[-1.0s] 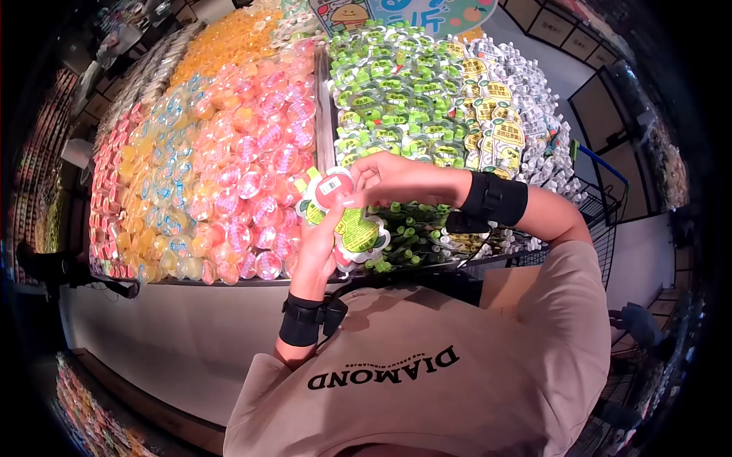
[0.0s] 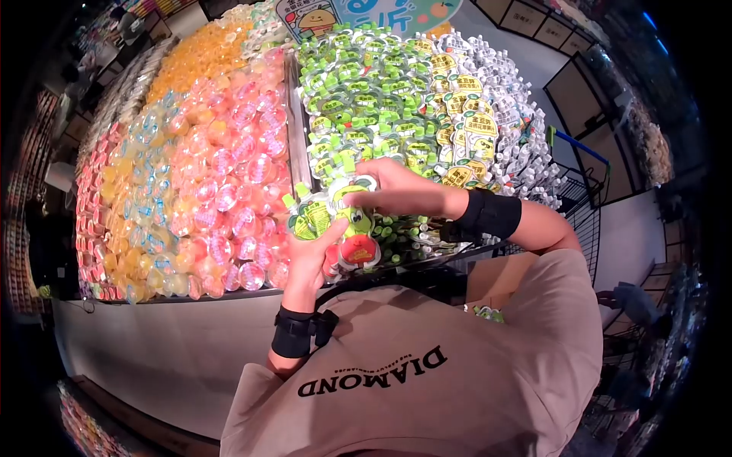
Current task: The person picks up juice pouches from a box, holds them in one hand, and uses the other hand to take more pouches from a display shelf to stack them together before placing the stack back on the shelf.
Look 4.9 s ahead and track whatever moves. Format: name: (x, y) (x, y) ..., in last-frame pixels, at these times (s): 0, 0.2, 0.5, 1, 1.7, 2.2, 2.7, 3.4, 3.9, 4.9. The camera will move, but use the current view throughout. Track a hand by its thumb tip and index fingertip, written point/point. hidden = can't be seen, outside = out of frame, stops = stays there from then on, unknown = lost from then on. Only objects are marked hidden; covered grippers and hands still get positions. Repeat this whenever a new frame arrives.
green and red juice pouch: (357, 223) (397, 74) (400, 69) (398, 72) hidden hidden hidden hidden hidden hidden
green and red juice pouch: (316, 224) (293, 231) (296, 237) (299, 241) (318, 240) (336, 235) (339, 237) (333, 230) (340, 203) (376, 59)
green and red juice pouch: (300, 226) (275, 229) (275, 237) (279, 241) (296, 232) (309, 227) (310, 232) (302, 244) (299, 242) (288, 241)
left hand: (344, 220)/(332, 203) (310, 216)/(307, 215) (310, 223)/(302, 219) (313, 228)/(305, 224) (318, 219)/(327, 216) (318, 206)/(347, 200) (327, 215)/(345, 211) (323, 232)/(318, 215) (325, 226)/(309, 219) (308, 223)/(304, 218)
right hand: (349, 202)/(352, 197) (407, 53)/(420, 50) (399, 55)/(411, 50) (393, 72)/(394, 53) (394, 97)/(400, 78) (341, 154)/(345, 152) (350, 210)/(334, 199) (326, 200)/(335, 186) (334, 180)/(332, 164) (378, 48)/(382, 37)

